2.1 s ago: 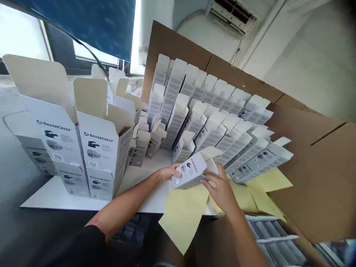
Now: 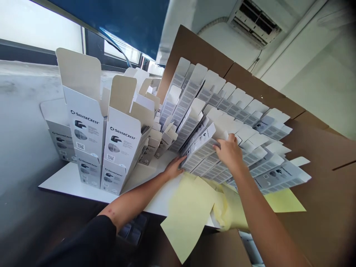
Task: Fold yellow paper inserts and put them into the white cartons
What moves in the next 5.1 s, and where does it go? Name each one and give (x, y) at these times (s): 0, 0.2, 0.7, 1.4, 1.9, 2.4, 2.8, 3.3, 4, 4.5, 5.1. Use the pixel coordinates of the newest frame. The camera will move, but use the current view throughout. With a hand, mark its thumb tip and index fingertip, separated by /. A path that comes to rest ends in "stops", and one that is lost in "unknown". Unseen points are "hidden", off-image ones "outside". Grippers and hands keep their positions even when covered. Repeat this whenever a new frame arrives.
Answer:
left hand: (183, 172)/(186, 157) (183, 173)/(186, 157) (183, 173)/(186, 156) (183, 174)/(186, 157) (183, 174)/(185, 156) (183, 172)/(183, 155) (186, 170)/(184, 153) (191, 168)/(186, 151) (190, 167)/(188, 155) (190, 163)/(188, 155) (190, 166)/(187, 154)
right hand: (214, 145)/(216, 144) (215, 145)/(217, 144) (214, 148)/(216, 142) (214, 138)/(215, 137) (211, 145)/(215, 133) (212, 145)/(215, 137) (214, 140)/(210, 138) (214, 136)/(209, 135) (212, 140)/(208, 136) (213, 142)/(211, 132) (211, 148)/(218, 133)

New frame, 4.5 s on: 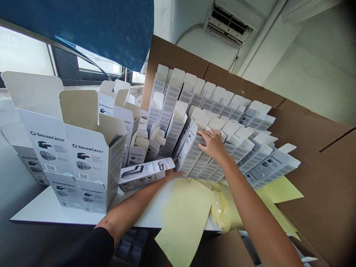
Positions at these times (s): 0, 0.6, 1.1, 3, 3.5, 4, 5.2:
right hand: (200, 142)/(196, 133) (198, 149)/(201, 133) (199, 149)/(200, 135) (196, 155)/(196, 148) (164, 175)/(170, 157) (159, 164)/(159, 165) (201, 230)/(210, 223)

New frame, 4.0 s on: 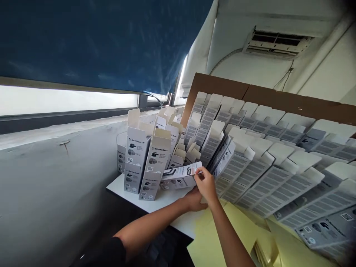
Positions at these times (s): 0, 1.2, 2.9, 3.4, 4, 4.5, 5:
white SilverCrest carton: (179, 177) (181, 182) hidden hidden (185, 190) stops
yellow paper sheet: (214, 241) (218, 243) hidden hidden outside outside (234, 257)
left hand: (207, 209)/(209, 191) (183, 199)/(171, 174) unknown
right hand: (196, 173)/(196, 174) (240, 263)/(253, 263) unknown

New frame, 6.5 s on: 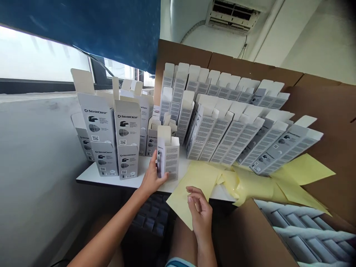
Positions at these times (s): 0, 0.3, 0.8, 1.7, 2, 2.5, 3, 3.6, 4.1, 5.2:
white SilverCrest carton: (168, 159) (178, 175) (174, 178) (174, 180) (172, 180) (171, 179) (173, 178) (180, 159) (181, 145) (182, 138)
left hand: (168, 171)/(158, 151) (179, 211)/(178, 176) (174, 211)/(174, 183) (175, 214)/(175, 185) (173, 214)/(174, 185) (171, 214)/(172, 184) (171, 207)/(173, 185) (166, 178)/(170, 171) (167, 177)/(167, 164) (164, 177)/(168, 168)
right hand: (189, 197)/(187, 200) (192, 206)/(190, 208) (186, 214)/(179, 213) (192, 205)/(189, 207) (181, 216)/(175, 214) (180, 232)/(175, 224) (180, 207)/(174, 207) (171, 164)/(183, 154) (174, 152)/(188, 147) (172, 145)/(179, 141)

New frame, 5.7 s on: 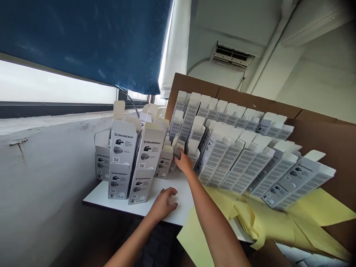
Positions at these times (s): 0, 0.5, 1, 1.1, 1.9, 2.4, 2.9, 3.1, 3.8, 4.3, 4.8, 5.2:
white SilverCrest carton: (176, 156) (185, 159) (180, 187) (174, 185) (176, 188) stops
yellow paper sheet: (201, 226) (201, 226) (201, 226) (201, 226) (213, 241) outside outside outside outside outside outside outside
left hand: (174, 206)/(177, 196) (175, 200)/(175, 190) (177, 201)/(167, 179) (173, 200)/(163, 181) (175, 212)/(166, 197) (193, 250)/(190, 235) (176, 261)/(168, 229) (173, 258)/(164, 225) (157, 241)/(147, 231) outside/(128, 262) outside outside
right hand: (175, 156)/(179, 149) (184, 155)/(184, 155) (182, 199)/(182, 187) (209, 210)/(213, 199) (220, 256)/(233, 243) outside outside outside outside outside outside outside

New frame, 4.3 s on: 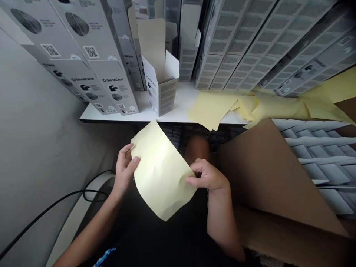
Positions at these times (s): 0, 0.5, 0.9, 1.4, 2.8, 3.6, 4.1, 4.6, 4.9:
yellow paper sheet: (162, 171) (159, 192) (157, 199) (151, 192) (163, 167) (209, 107) (211, 121) (218, 123) (220, 109)
left hand: (140, 157)/(134, 147) (159, 184)/(159, 172) (165, 188)/(162, 160) (165, 179)/(167, 174) (153, 162)/(155, 168) (170, 165)/(169, 173) (176, 155)/(174, 163) (182, 164)/(179, 172) (183, 163)/(179, 171)
right hand: (186, 183)/(193, 188) (172, 187)/(180, 192) (174, 186)/(173, 194) (168, 181)/(175, 187) (179, 169)/(182, 177) (223, 106)/(223, 104) (225, 119)/(220, 120) (235, 117)/(226, 120) (236, 97)/(229, 99)

